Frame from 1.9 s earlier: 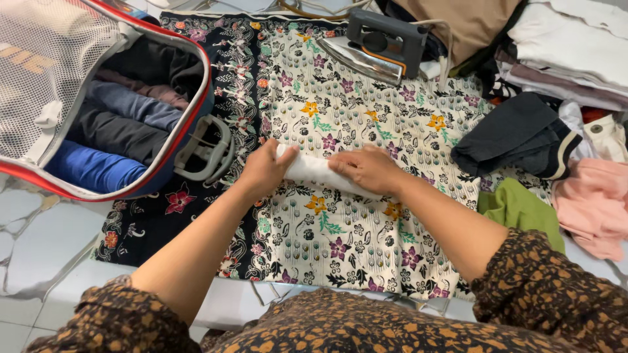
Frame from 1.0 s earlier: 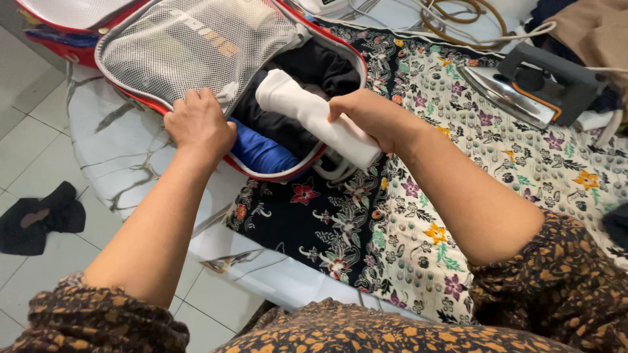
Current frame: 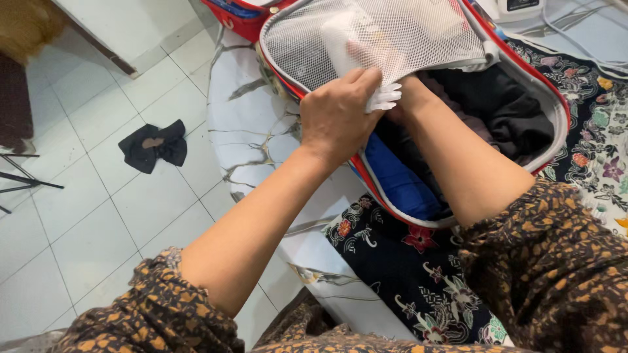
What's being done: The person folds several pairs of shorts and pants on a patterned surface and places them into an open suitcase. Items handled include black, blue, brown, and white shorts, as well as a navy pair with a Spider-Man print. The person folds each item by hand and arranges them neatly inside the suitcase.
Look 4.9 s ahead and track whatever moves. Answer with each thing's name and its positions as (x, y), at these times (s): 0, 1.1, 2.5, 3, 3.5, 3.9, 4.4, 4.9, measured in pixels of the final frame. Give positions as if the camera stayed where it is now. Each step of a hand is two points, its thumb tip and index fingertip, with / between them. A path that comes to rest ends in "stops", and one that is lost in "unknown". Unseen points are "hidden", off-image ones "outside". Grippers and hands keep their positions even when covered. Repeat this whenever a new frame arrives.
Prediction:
rolled white shorts: (353, 54) (351, 83) hidden hidden hidden hidden hidden hidden
white mesh suitcase flap: (378, 44) (389, 65) (461, 122) stops
left hand: (387, 104)/(375, 84) (336, 62)/(328, 37) outside outside outside outside unknown
right hand: (368, 48)/(349, 60) (374, 47)/(367, 37) outside outside unknown

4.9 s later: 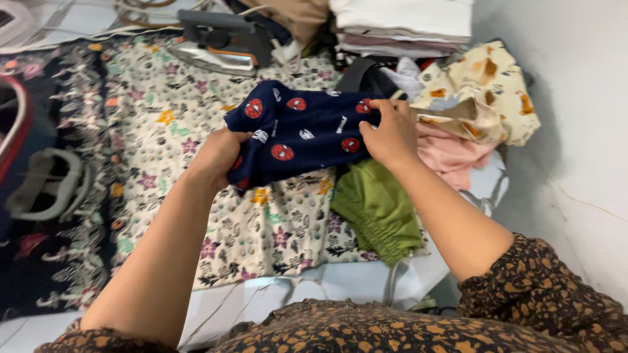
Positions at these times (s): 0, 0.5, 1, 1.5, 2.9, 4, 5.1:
navy Spider-Man print shorts: (299, 132) (273, 146) (196, 148) (195, 141) (194, 146) (197, 144) (203, 153)
left hand: (250, 134)/(262, 133) (185, 154)/(195, 150) (183, 214)/(203, 225) (166, 184)/(131, 188) (181, 219)/(170, 203) (184, 217)/(147, 199) (167, 215)/(153, 199)
right hand: (359, 124)/(371, 101) (343, 121)/(350, 92) (187, 61)/(181, 25) (212, 177)/(230, 169) (260, 178)/(242, 172) (241, 163)/(262, 170) (235, 186)/(248, 162)

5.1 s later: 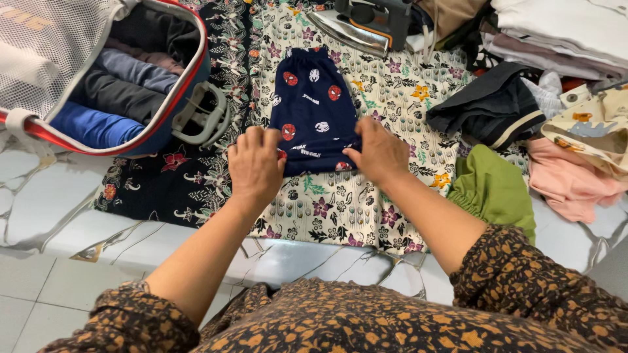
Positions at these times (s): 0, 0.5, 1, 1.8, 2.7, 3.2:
navy Spider-Man print shorts: (312, 113) (310, 111) (310, 115) (313, 118) (316, 130) (310, 135)
left hand: (282, 157)/(276, 139) (282, 173)/(284, 157) (271, 155)/(261, 140) (275, 166)/(275, 150) (279, 178)/(284, 159) (279, 157)/(273, 149)
right hand: (343, 151)/(361, 132) (350, 165)/(339, 152) (353, 149)/(348, 138) (348, 159)/(346, 149) (347, 175)/(344, 157) (346, 150)/(348, 140)

